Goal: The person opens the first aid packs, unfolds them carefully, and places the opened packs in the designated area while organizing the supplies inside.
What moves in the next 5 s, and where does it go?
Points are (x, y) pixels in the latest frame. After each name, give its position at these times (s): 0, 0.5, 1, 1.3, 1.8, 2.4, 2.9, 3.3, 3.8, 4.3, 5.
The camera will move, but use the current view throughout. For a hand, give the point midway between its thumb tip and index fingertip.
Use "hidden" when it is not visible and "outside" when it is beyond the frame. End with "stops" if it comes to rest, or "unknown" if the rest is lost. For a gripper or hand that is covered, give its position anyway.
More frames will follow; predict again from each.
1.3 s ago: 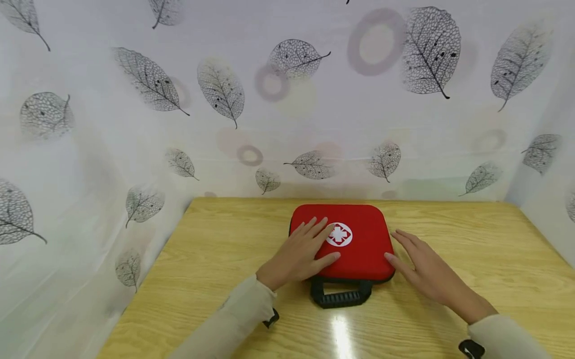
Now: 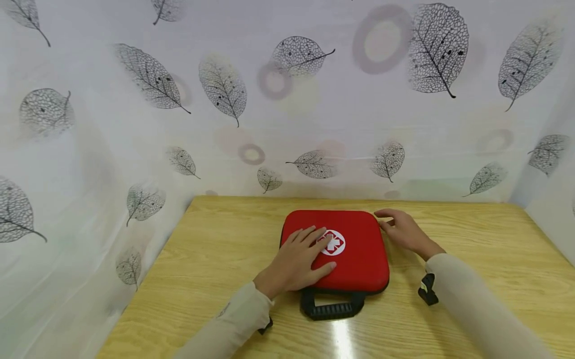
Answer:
red first aid case: (334, 253) (334, 254) (335, 254) (334, 254) (334, 253) (334, 253) (334, 253) (333, 253) (333, 254) (333, 253) (323, 247)
right hand: (376, 219) (372, 219) (372, 222) (375, 223) (377, 224) (384, 235) (387, 249) (392, 266) (393, 289) (387, 300) (385, 271)

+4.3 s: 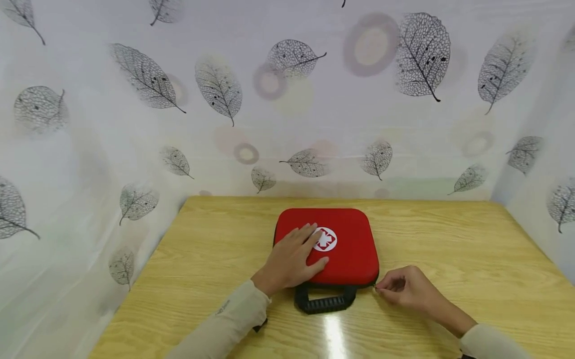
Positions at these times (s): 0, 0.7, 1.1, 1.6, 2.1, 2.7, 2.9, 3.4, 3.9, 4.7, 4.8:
red first aid case: (326, 248) (317, 243) (313, 243) (315, 246) (320, 250) (325, 253) (326, 253) (326, 253) (326, 253) (326, 243) (326, 243)
left hand: (324, 247) (315, 244) (312, 247) (315, 254) (319, 260) (325, 265) (325, 262) stops
right hand: (378, 293) (376, 265) (374, 250) (373, 237) (370, 229) (362, 221) (362, 221) (364, 223) (369, 230) stops

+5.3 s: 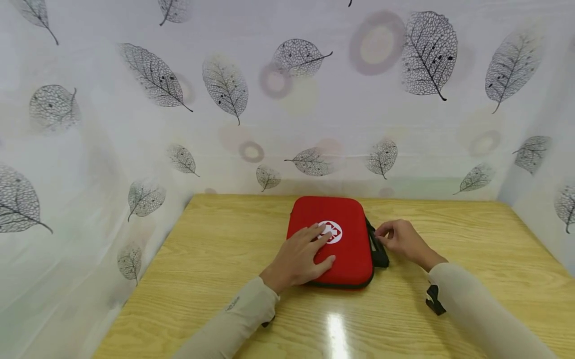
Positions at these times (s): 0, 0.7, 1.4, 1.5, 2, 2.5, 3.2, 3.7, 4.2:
red first aid case: (330, 241) (330, 241) (330, 241) (330, 242) (331, 242) (330, 241) (325, 238) (318, 240) (316, 244)
right hand: (377, 239) (377, 242) (384, 266) (384, 269) (381, 279) (378, 291) (376, 278) (379, 260) (378, 244)

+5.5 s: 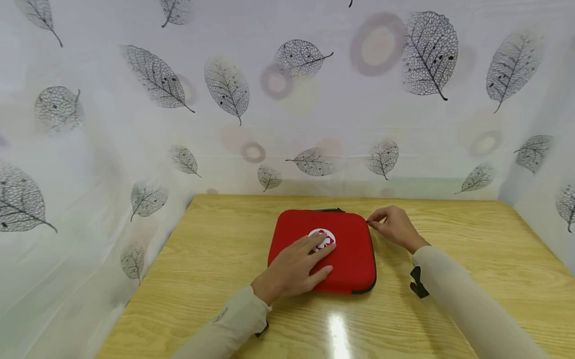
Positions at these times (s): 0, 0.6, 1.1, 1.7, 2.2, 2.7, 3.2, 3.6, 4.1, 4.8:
right hand: (369, 224) (372, 226) (377, 244) (382, 266) (383, 282) (380, 290) (381, 275) (380, 256) (376, 239) (368, 227)

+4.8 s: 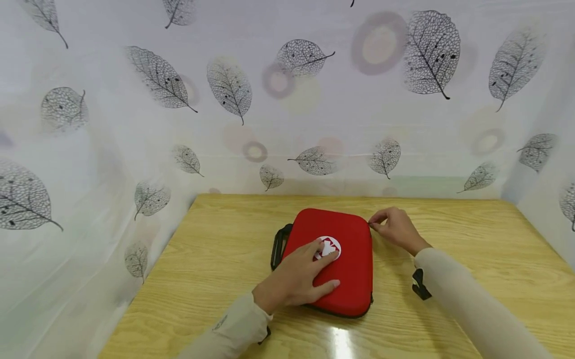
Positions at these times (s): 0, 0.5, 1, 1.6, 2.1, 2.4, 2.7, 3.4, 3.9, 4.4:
red first aid case: (327, 259) (331, 257) (332, 256) (333, 254) (333, 254) (333, 254) (333, 254) (334, 254) (337, 251) (344, 247)
left hand: (338, 269) (345, 265) (346, 264) (345, 260) (318, 263) (297, 268) (293, 278) (297, 284) (301, 275) (312, 265)
right hand: (370, 226) (370, 222) (372, 225) (376, 234) (380, 228) (380, 234) (373, 248) (368, 256) (371, 256) (378, 257)

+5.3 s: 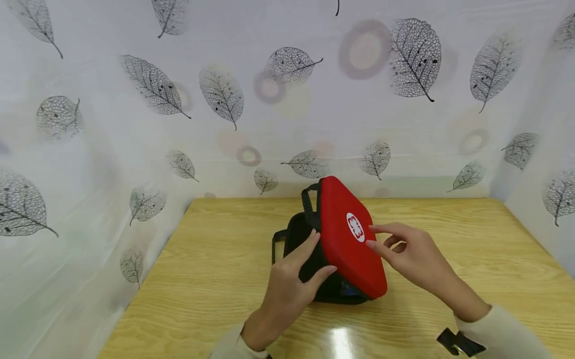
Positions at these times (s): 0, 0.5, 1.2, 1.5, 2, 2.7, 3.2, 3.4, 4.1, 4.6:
red first aid case: (339, 246) (339, 247) (345, 249) (352, 249) (357, 250) (346, 250) (343, 254) stops
left hand: (327, 252) (343, 251) (328, 250) (289, 251) (283, 258) (266, 259) stops
right hand: (368, 240) (341, 242) (373, 240) (408, 239) (446, 249) (447, 265) (444, 282) (443, 287) (401, 244) (354, 236)

